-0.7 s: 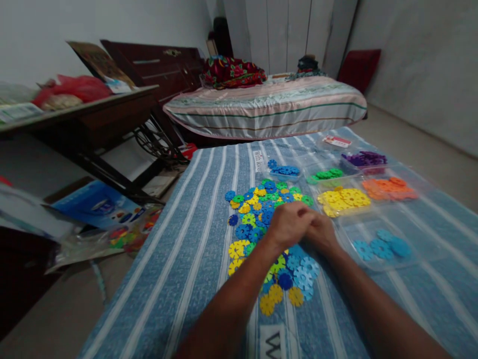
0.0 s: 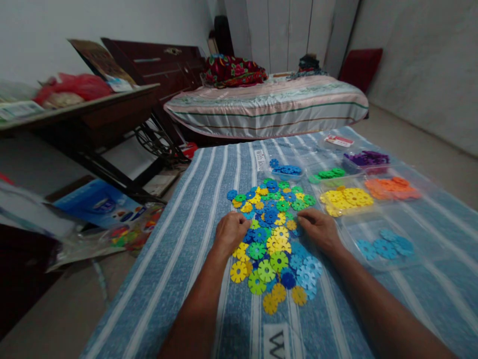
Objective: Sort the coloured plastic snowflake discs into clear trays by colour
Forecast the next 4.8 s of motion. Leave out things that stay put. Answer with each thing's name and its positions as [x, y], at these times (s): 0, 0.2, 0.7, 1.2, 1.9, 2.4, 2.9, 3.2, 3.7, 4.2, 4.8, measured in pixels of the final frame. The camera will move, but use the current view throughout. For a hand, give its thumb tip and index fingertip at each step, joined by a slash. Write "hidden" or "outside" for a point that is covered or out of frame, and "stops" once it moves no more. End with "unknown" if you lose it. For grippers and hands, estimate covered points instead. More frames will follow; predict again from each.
left hand: [249, 222]/[247, 229] [249, 216]/[243, 217] [253, 214]/[250, 208] [254, 216]/[253, 206] [254, 214]/[253, 210] [262, 207]/[260, 213] [319, 215]/[322, 218] [253, 205]/[256, 208] [254, 188]/[252, 188] [252, 187]/[251, 191] [289, 186]/[288, 197]

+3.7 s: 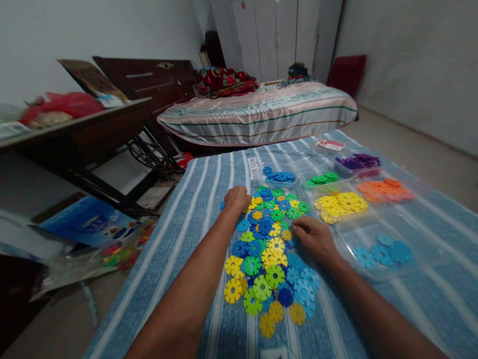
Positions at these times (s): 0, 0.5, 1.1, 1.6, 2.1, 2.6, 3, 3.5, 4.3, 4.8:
light blue snowflake disc: hidden hidden hidden hidden hidden hidden hidden [243, 226] [243, 221] [295, 220]
left hand: [249, 198]/[247, 198] [246, 197]/[246, 201] [283, 195]/[283, 206] [269, 191]/[271, 195] [257, 198]/[255, 197] [255, 197]/[251, 196] [280, 200]/[274, 201] [330, 223]/[327, 225] [245, 226]/[240, 225] [295, 219]/[294, 217]

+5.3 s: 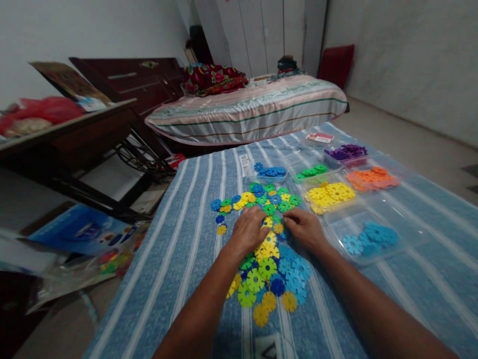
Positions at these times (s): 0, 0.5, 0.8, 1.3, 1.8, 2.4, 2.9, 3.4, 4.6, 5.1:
left hand: [267, 228]/[268, 221] [245, 213]/[247, 211] [253, 220]/[253, 217] [251, 231]/[255, 222] [253, 225]/[255, 220] [256, 226]/[251, 227] [261, 213]/[259, 218] [296, 212]/[300, 215] [261, 221]/[262, 217] [258, 220]/[258, 215]

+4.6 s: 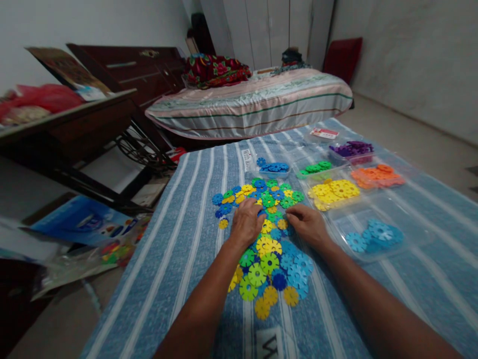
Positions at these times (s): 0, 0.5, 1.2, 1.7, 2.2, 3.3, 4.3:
left hand: [262, 216]/[263, 212] [259, 216]/[259, 210] [282, 227]/[282, 220] [279, 220]/[274, 223] [278, 224]/[273, 223] [299, 205]/[301, 208] [280, 226]/[284, 223]

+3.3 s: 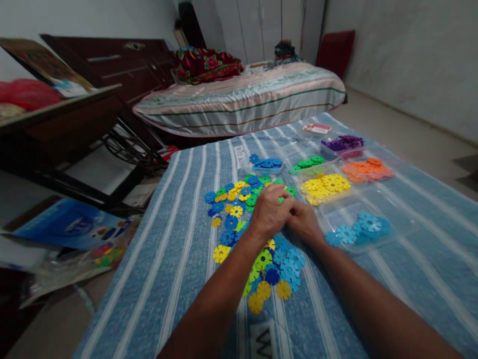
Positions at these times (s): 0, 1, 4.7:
left hand: [291, 201]/[293, 204] [274, 222]/[278, 219] unknown

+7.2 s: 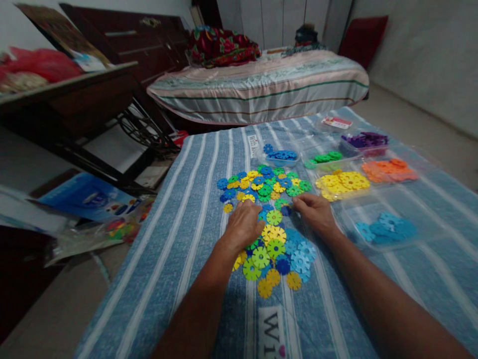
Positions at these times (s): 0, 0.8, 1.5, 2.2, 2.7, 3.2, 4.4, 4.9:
light blue snowflake disc: [264, 213] [264, 213] [264, 213] [269, 204] [265, 196] [388, 210] stops
left hand: [260, 222]/[261, 216] [254, 224]/[259, 216] [257, 213]/[257, 212] [271, 209]/[266, 204] [268, 200]/[264, 204] [305, 206]/[309, 211] [269, 211]/[265, 219] unknown

